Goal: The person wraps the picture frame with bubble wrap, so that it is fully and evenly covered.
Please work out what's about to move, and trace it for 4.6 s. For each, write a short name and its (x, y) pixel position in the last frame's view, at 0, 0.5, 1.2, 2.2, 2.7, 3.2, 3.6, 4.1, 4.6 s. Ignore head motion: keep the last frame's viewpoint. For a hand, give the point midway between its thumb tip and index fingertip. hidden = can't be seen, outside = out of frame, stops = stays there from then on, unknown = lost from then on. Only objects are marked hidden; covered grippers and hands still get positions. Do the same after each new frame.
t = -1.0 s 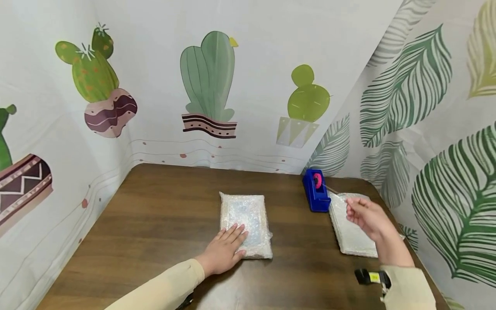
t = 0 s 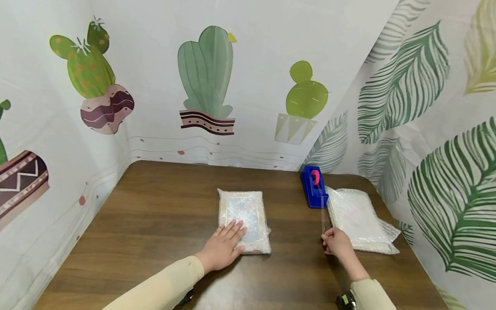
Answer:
strip of clear tape: (322, 217) (322, 217) hidden (321, 217) (321, 217) (326, 201) (322, 197) stops

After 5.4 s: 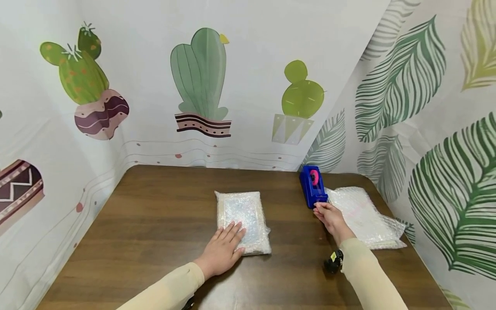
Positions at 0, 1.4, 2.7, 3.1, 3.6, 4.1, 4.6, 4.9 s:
strip of clear tape: (318, 204) (230, 221) (233, 214) (227, 220) (231, 223) (233, 221) (236, 218) (241, 214)
right hand: (317, 205) (230, 223) (232, 211) (225, 218) (232, 222) (234, 220) (239, 218) (246, 213)

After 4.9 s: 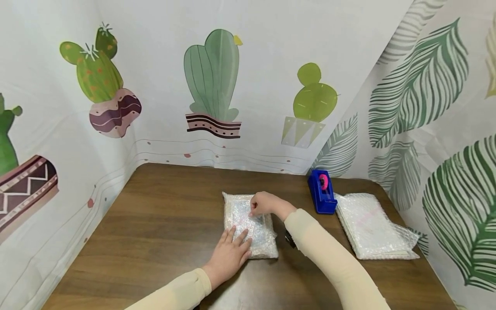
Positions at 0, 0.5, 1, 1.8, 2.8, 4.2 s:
strip of clear tape: (248, 216) (252, 212) (255, 208) (254, 209) hidden hidden
left hand: (252, 248) (251, 247) (251, 247) (251, 246) (249, 244) (227, 242)
right hand: (254, 215) (259, 207) (263, 203) (261, 203) (268, 217) (270, 237)

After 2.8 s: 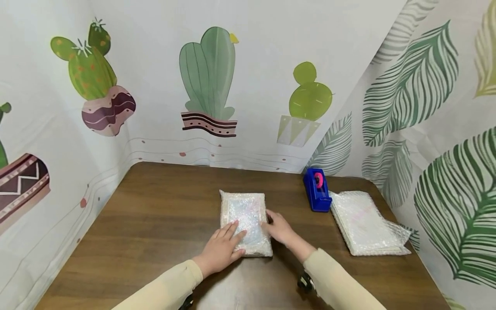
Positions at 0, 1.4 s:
left hand: (245, 242) (223, 241)
right hand: (264, 215) (266, 235)

